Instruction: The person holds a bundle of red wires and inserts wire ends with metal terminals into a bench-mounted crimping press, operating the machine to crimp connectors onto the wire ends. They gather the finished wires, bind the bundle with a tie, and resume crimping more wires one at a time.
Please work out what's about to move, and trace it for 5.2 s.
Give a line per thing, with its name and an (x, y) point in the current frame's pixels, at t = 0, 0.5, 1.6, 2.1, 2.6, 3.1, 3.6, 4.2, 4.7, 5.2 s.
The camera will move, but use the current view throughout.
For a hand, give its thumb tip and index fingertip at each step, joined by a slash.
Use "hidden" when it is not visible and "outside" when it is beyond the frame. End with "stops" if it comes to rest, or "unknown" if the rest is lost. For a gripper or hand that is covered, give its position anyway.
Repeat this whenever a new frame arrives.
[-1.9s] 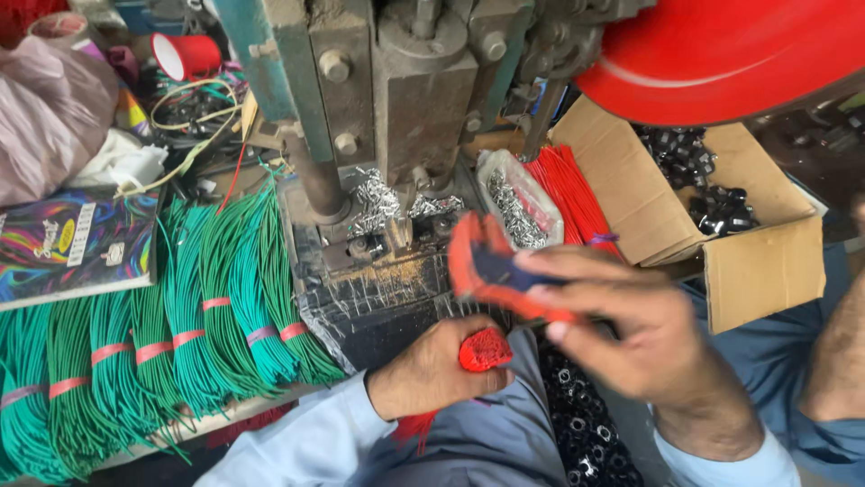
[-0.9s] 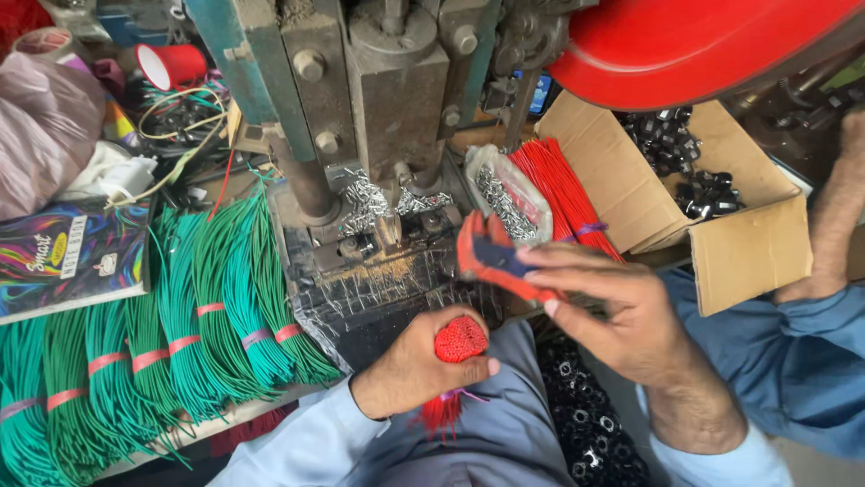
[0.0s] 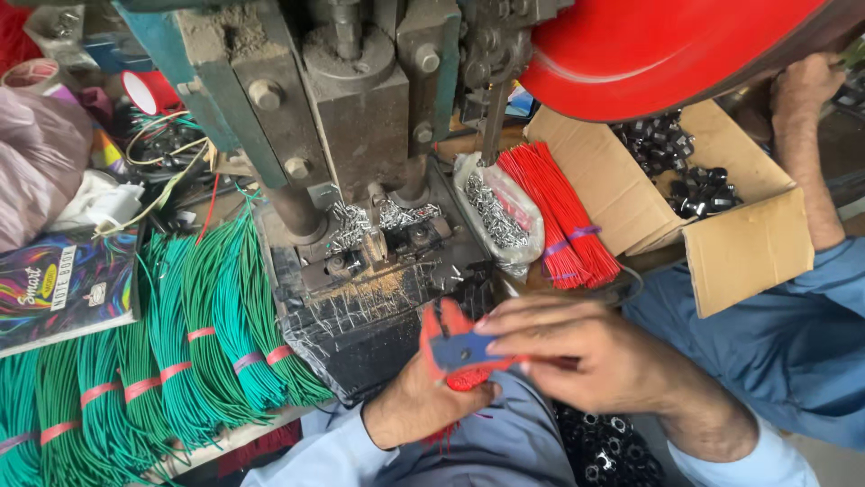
bundle of red wires with purple tie: (459, 386) (461, 387) (446, 402) (479, 454) (399, 415) (390, 416) (380, 416) (371, 409) (414, 424) (407, 421)
red and blue wire stripper: (487, 348) (558, 198) (568, 214) stops
left hand: (501, 392)/(502, 353) (493, 402)/(484, 384) (477, 382)/(463, 366) (505, 473)/(501, 446) (404, 387)/(388, 378) (376, 382)/(363, 373) (350, 374)/(335, 366) (338, 386)/(283, 354) (384, 420)/(392, 373) (400, 410)/(385, 383)
right hand: (528, 367)/(496, 354) (550, 235)/(546, 204) (454, 438)/(443, 381) (481, 469)/(433, 423) (412, 463)/(395, 404) (425, 462)/(413, 435) (428, 460)/(411, 429) (433, 456)/(421, 435) (478, 482)/(452, 472) (455, 468)/(440, 446)

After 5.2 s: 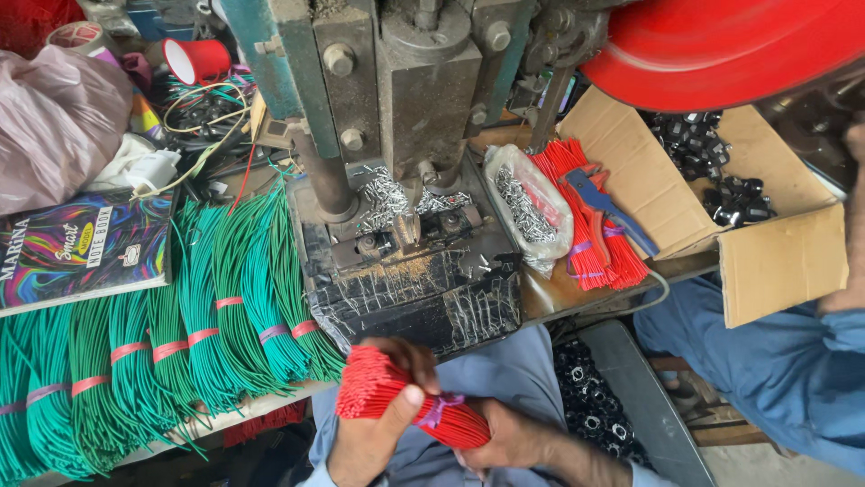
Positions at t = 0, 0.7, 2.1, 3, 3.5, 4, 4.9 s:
bundle of red wires with purple tie: (422, 407) (427, 399) (466, 354) (471, 364) (462, 374) (463, 361) (465, 370)
red and blue wire stripper: (603, 212) (603, 212) (519, 303) (493, 324) (507, 337) (515, 303) (603, 208)
left hand: (421, 393)/(407, 367) (437, 395)/(421, 366) (494, 365)/(486, 337) (508, 379)/(511, 327) (510, 382)/(511, 341) (506, 369)/(498, 327) (500, 382)/(488, 361)
right hand: (463, 458)/(449, 435) (484, 465)/(466, 409) (547, 353)/(530, 296) (525, 369)/(492, 342) (543, 369)/(509, 350) (548, 347)/(521, 317) (545, 303)/(530, 272)

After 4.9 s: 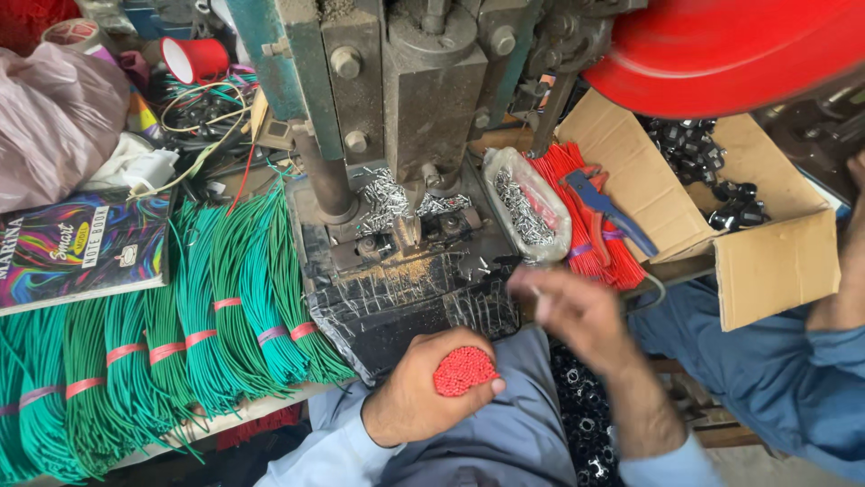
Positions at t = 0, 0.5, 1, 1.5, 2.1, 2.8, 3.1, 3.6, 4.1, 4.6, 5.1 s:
bundle of red wires with purple tie: (464, 372) (405, 400) (341, 413) (290, 316) (317, 303) (354, 319) (364, 315) (363, 325) (356, 328) (333, 306) (334, 304)
left hand: (499, 385)/(487, 364) (394, 359)/(387, 353) (207, 400)/(204, 364) (239, 363)/(201, 345) (389, 313)/(389, 277) (404, 338)/(418, 319) (398, 341)/(407, 322) (403, 349)/(418, 313) (407, 337)/(416, 317) (391, 307)/(392, 287) (389, 310)/(387, 289)
right hand: (544, 306)/(528, 275) (440, 446)/(429, 406) (443, 464)/(421, 431) (404, 313)/(376, 287) (402, 321)/(403, 243) (372, 326)/(379, 247) (388, 323)/(403, 252) (390, 329)/(402, 262) (388, 325)/(372, 279) outside unknown

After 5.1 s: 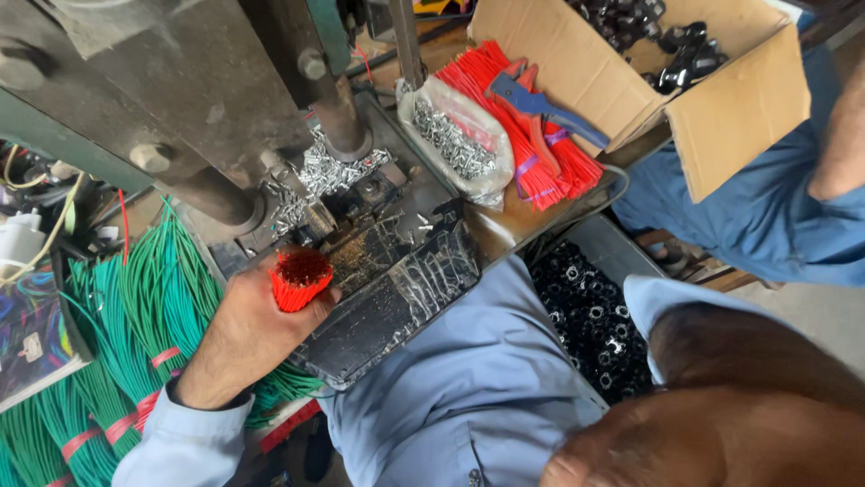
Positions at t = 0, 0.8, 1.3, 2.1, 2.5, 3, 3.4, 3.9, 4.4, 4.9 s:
bundle of red wires with purple tie: (270, 311) (275, 309) (277, 310) (283, 303) (287, 321) (258, 280) (259, 285) (267, 281) (265, 277) (273, 268)
left hand: (335, 295)/(325, 273) (339, 293)/(324, 272) (341, 296)/(327, 274) (340, 305)/(334, 282) (347, 313)/(346, 293) (317, 254)/(315, 239) (314, 260)/(317, 255) (314, 250)/(317, 237) (306, 240)/(310, 227) (316, 229)/(322, 222)

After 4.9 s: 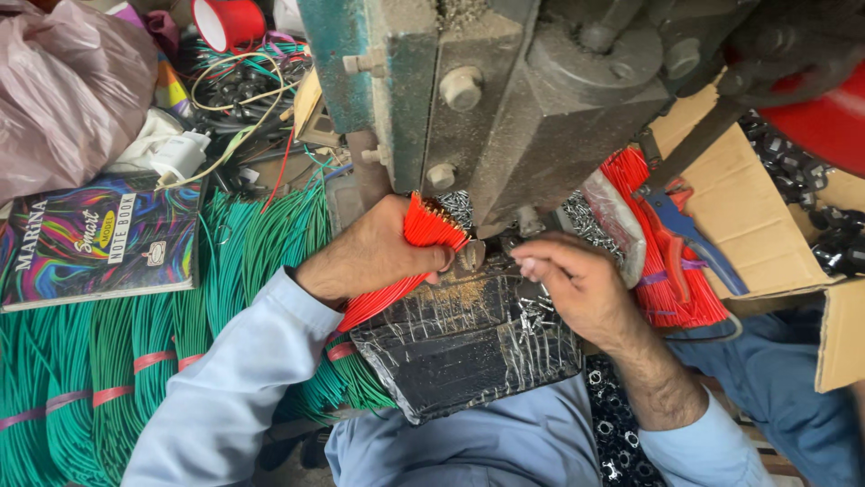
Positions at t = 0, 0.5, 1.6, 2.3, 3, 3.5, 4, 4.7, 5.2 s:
right hand: (527, 263)/(516, 254) (496, 246)/(497, 245) (533, 301)/(531, 291) (497, 246)/(497, 242) (492, 247)/(494, 244) (510, 315)/(509, 299) (513, 253)/(511, 246) (496, 247)/(494, 240) (530, 312)/(528, 299)

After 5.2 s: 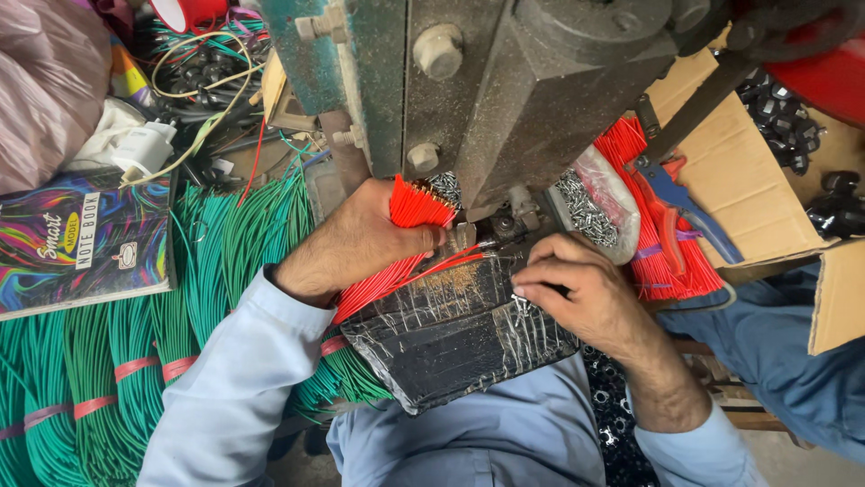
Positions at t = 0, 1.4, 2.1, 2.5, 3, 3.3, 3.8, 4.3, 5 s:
right hand: (523, 292)/(521, 278) (486, 226)/(487, 224) (510, 245)/(502, 236) (525, 271)/(529, 264) (492, 223)/(490, 221) (484, 222)/(484, 221) (522, 259)/(512, 248) (521, 239)/(514, 232) (486, 223)/(487, 222)

